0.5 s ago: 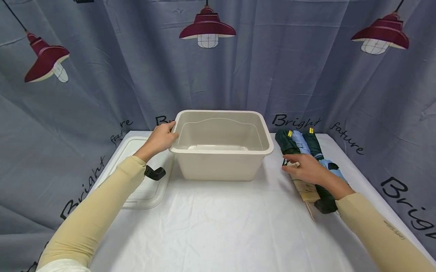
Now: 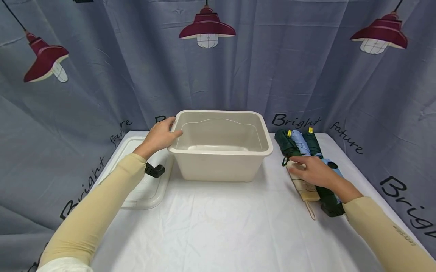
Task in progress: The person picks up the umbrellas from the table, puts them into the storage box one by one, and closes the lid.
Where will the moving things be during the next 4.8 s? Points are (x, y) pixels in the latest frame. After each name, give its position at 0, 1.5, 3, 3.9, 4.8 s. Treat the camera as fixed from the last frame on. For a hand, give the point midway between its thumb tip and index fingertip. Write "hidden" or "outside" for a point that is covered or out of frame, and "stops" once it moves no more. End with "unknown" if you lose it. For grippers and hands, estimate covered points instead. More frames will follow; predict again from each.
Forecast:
beige folded umbrella: (302, 182) (302, 182) (298, 180) (297, 180) (292, 168)
right hand: (293, 164) (301, 167) (295, 166) (294, 165) (291, 152)

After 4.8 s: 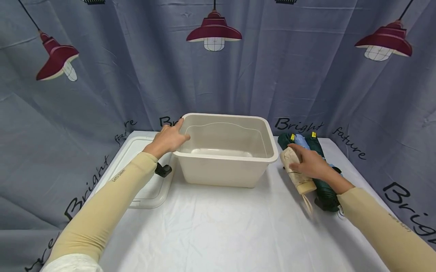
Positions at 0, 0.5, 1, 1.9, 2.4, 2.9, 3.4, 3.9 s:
beige folded umbrella: (297, 171) (294, 157) (289, 139) (262, 121) (244, 122) (231, 130) (221, 136) (215, 142)
right hand: (295, 155) (292, 140) (286, 123) (260, 105) (240, 107) (225, 117) (216, 124) (212, 133)

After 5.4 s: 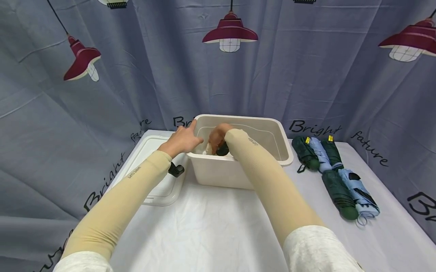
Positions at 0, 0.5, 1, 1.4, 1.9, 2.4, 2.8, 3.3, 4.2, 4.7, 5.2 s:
right hand: (220, 152) (212, 153) (211, 146) (214, 143) (219, 142) (228, 141) (237, 142) (249, 143) (279, 148) (296, 150) (310, 156)

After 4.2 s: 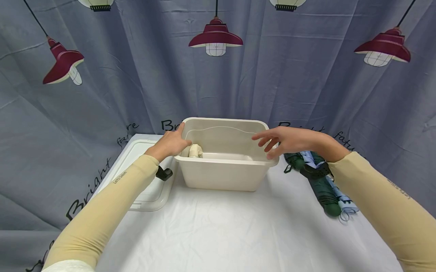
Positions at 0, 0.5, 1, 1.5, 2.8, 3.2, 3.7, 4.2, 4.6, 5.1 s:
right hand: (265, 148) (281, 150) (294, 155) (300, 160) (311, 172) (311, 177) (312, 176) (316, 176) (321, 176) (321, 178)

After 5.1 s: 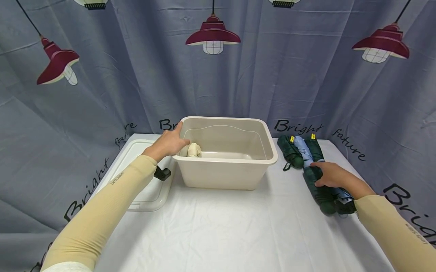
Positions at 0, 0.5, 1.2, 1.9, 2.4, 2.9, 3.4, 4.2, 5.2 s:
dark green folded umbrella: (320, 190) (317, 190) (314, 190) (312, 189) (312, 189) (310, 184) (307, 178) (304, 169) (295, 152)
right hand: (320, 176) (315, 176) (312, 172) (309, 175) (310, 175) (307, 170) (304, 163) (300, 152) (290, 135)

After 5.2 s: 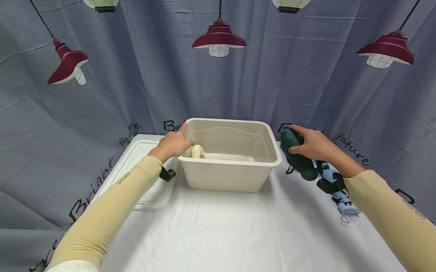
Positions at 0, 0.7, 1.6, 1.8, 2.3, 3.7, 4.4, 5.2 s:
dark green folded umbrella: (299, 155) (286, 143) (262, 137) (258, 135) (246, 134) (226, 144) (221, 147) (218, 152)
right hand: (295, 137) (280, 126) (257, 121) (252, 120) (239, 121) (219, 136) (215, 143) (215, 152)

